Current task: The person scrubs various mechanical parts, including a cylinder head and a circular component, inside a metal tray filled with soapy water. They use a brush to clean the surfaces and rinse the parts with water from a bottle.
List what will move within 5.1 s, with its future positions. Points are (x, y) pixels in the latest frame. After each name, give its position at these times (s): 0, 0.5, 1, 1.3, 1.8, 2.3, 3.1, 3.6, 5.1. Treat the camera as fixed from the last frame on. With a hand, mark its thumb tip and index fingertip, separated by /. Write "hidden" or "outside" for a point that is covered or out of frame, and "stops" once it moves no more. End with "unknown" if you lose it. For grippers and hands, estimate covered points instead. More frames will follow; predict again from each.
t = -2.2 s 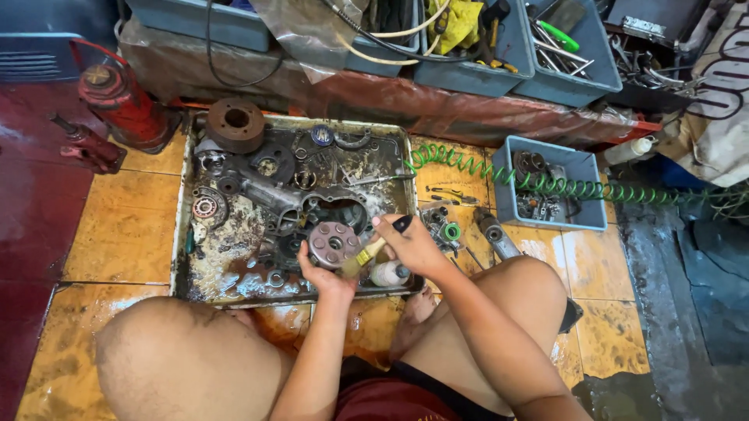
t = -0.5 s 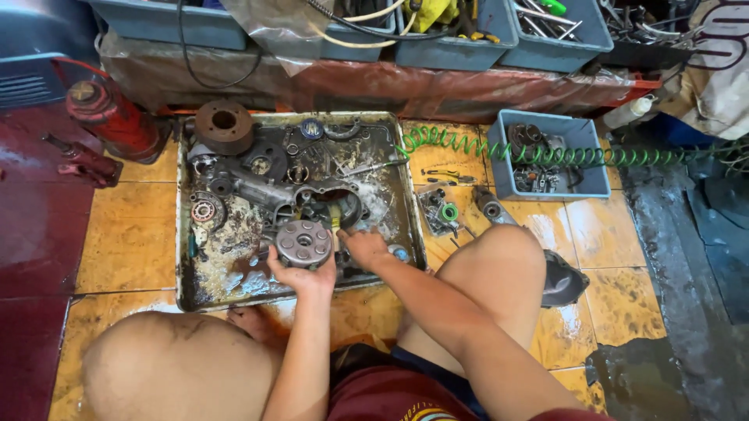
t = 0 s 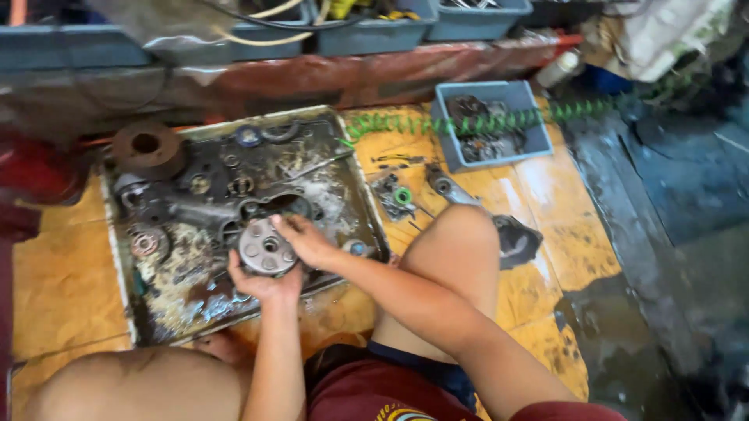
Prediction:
round metal clutch assembly: (268, 246) (321, 220) (448, 73) (452, 139) (398, 142) (382, 142) (378, 150) stops
plastic squeeze bottle with blue cap: (355, 249) (355, 249) (355, 249) (355, 249) (355, 249) (355, 249) (355, 249) (355, 249) (339, 257)
left hand: (228, 251)/(245, 226) (297, 213)/(311, 192) (325, 220)/(321, 209) (339, 237)/(341, 234) (325, 246)/(326, 245) (315, 247)/(316, 250) (315, 244)/(314, 245) (323, 250)/(325, 249) (276, 263)/(274, 270)
right hand: (284, 217)/(285, 219) (337, 178)/(320, 188) (485, 45)/(446, 41) (452, 135)/(463, 124) (393, 149)/(400, 135) (383, 148)/(383, 137) (377, 155)/(375, 148) (304, 153)/(303, 148) (345, 255)/(337, 247)

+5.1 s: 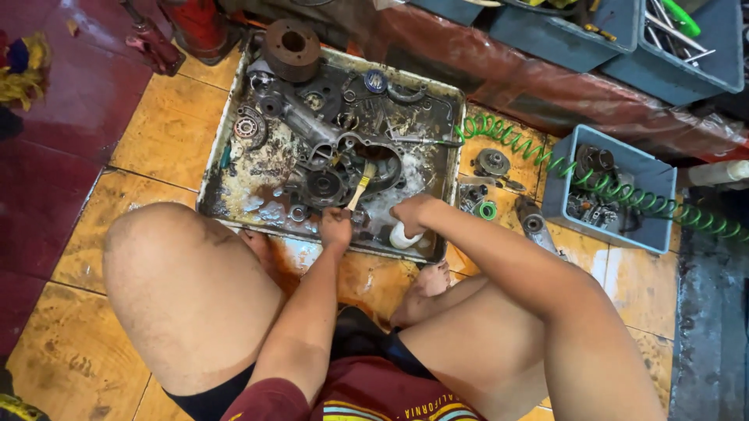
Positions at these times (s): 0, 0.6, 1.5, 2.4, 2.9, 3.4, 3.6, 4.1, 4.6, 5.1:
wooden paintbrush with yellow band: (360, 187) (360, 187) (360, 179) (339, 202) (333, 206) (333, 205) (335, 201) (370, 141) (449, 134) (409, 163)
plastic squeeze bottle with blue cap: (405, 234) (397, 190) (439, 221) (442, 216) (438, 205) (450, 171) (449, 186) (463, 184) stops
left hand: (345, 209)/(340, 214) (422, 216)/(396, 199) (347, 205)/(337, 210) (315, 210)/(322, 217) (302, 217)/(320, 222) (293, 217)/(307, 218) (290, 215)/(311, 224) (361, 174)/(376, 181) (432, 207)/(432, 200) (417, 257)/(413, 255)
right hand: (413, 235)/(407, 224) (389, 165)/(392, 148) (403, 220)/(413, 204) (407, 209)/(426, 192) (427, 218)/(429, 192) (442, 178)/(455, 154) (446, 188)/(452, 171) (428, 181)/(431, 177) (445, 154)/(452, 148) (413, 173)/(415, 169)

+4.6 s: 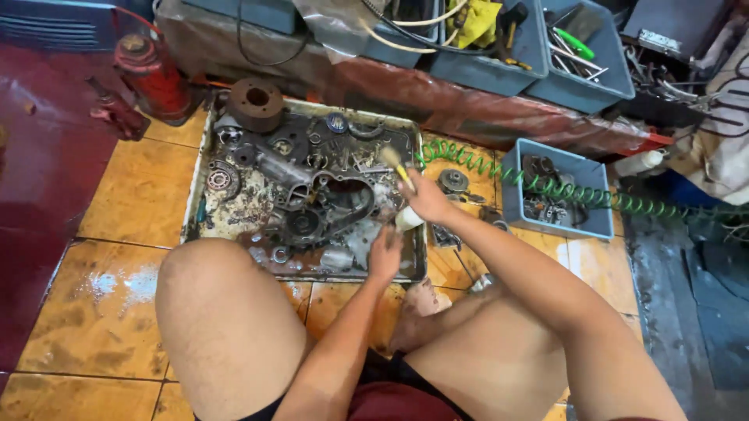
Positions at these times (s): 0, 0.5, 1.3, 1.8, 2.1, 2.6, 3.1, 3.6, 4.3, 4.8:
wooden paintbrush with yellow band: (400, 171) (367, 196) (356, 200) (357, 206) (366, 200) (361, 203) (347, 210) (357, 199) (344, 200) (346, 202)
left hand: (396, 238)/(394, 231) (388, 287)/(384, 286) stops
right hand: (400, 189)/(405, 183) (373, 209)/(374, 204) (364, 213)/(367, 212) (366, 226)/(367, 216) (370, 211)/(368, 206) (357, 206)/(359, 214) (348, 220)/(346, 226) (358, 212)/(359, 216) (350, 215)/(356, 217) (346, 213)/(349, 216)

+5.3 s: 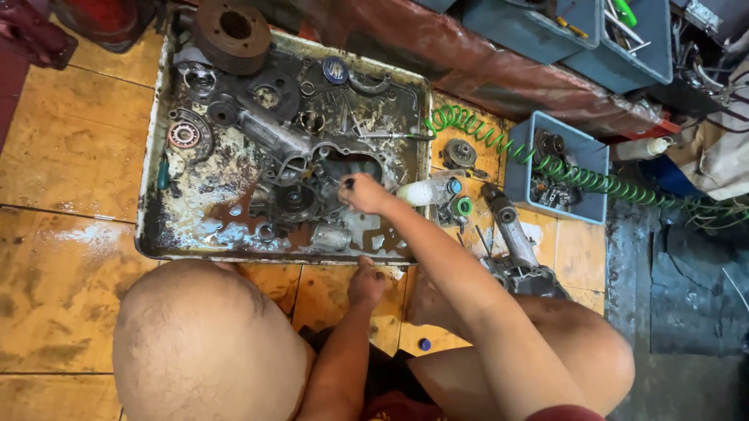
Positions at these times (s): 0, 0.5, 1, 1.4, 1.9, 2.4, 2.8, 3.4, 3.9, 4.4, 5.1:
wooden paintbrush with yellow band: (345, 185) (356, 180) (390, 166) (374, 185) (375, 182) (347, 194) (355, 189) (351, 182) (348, 185) (335, 186) (326, 200)
left hand: (378, 273)/(372, 265) (378, 272)/(372, 265) (378, 275)/(371, 267) (377, 275)/(371, 267) (375, 276)/(369, 266) (376, 272)/(365, 257) (355, 254)/(335, 241) (237, 145)/(216, 109) (303, 164)/(302, 122) (291, 155)/(297, 133) (292, 152)/(297, 139)
right hand: (341, 194)/(343, 199) (349, 179)/(361, 183) (413, 162)/(406, 163) (374, 186)/(374, 186) (376, 192)/(374, 182) (342, 197)/(346, 196) (353, 193)/(357, 188) (345, 184)/(347, 183) (342, 190)/(345, 193) (330, 189)/(328, 196) (323, 196)/(317, 202)

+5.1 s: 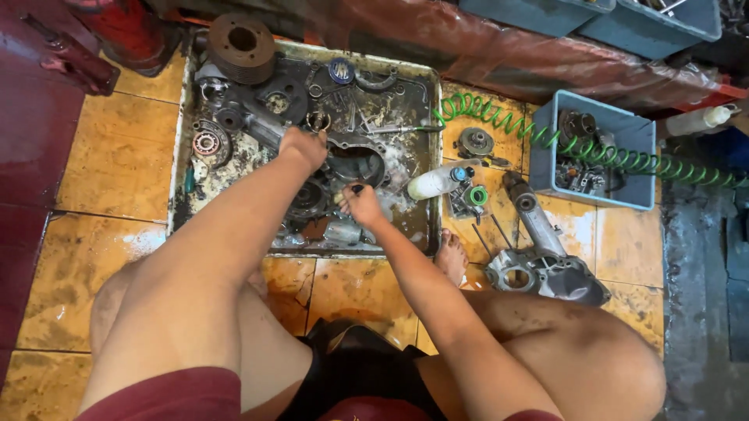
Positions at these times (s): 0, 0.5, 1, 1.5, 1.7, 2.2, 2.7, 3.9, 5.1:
wooden paintbrush with yellow band: (350, 193) (348, 190) (351, 187) (348, 192) (351, 187) (338, 186) (336, 186) (365, 167) (355, 175)
right hand: (347, 189)/(342, 195) (346, 184)/(341, 195) (347, 188)/(344, 194) (340, 191)/(337, 199) (345, 187)/(341, 197) (335, 189)/(338, 194) (333, 204)/(336, 204) (360, 178)/(362, 175) (354, 179)/(359, 185)

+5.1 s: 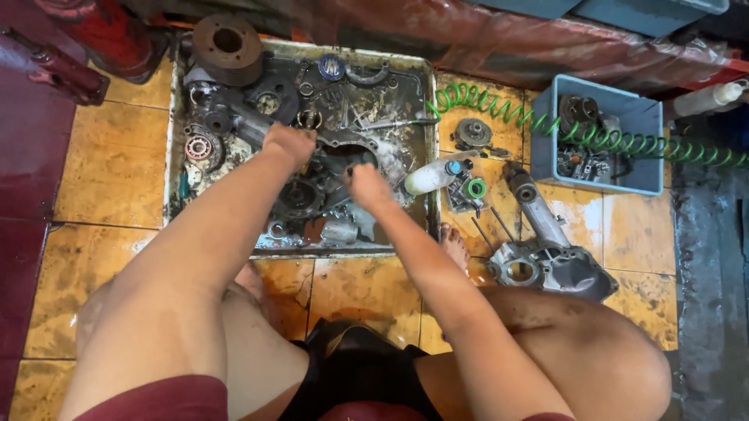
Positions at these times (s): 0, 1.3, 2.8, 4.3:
wooden paintbrush with yellow band: (349, 173) (337, 139) (342, 132) (358, 186)
plastic squeeze bottle with blue cap: (433, 175) (436, 172) (367, 226) (426, 195)
left hand: (302, 157)/(304, 138) (307, 148)/(303, 145) (309, 136)/(317, 125) (298, 153)/(314, 130)
right hand: (348, 177)/(353, 183) (413, 176)/(451, 163) (349, 216)/(366, 200) (352, 187)/(352, 184)

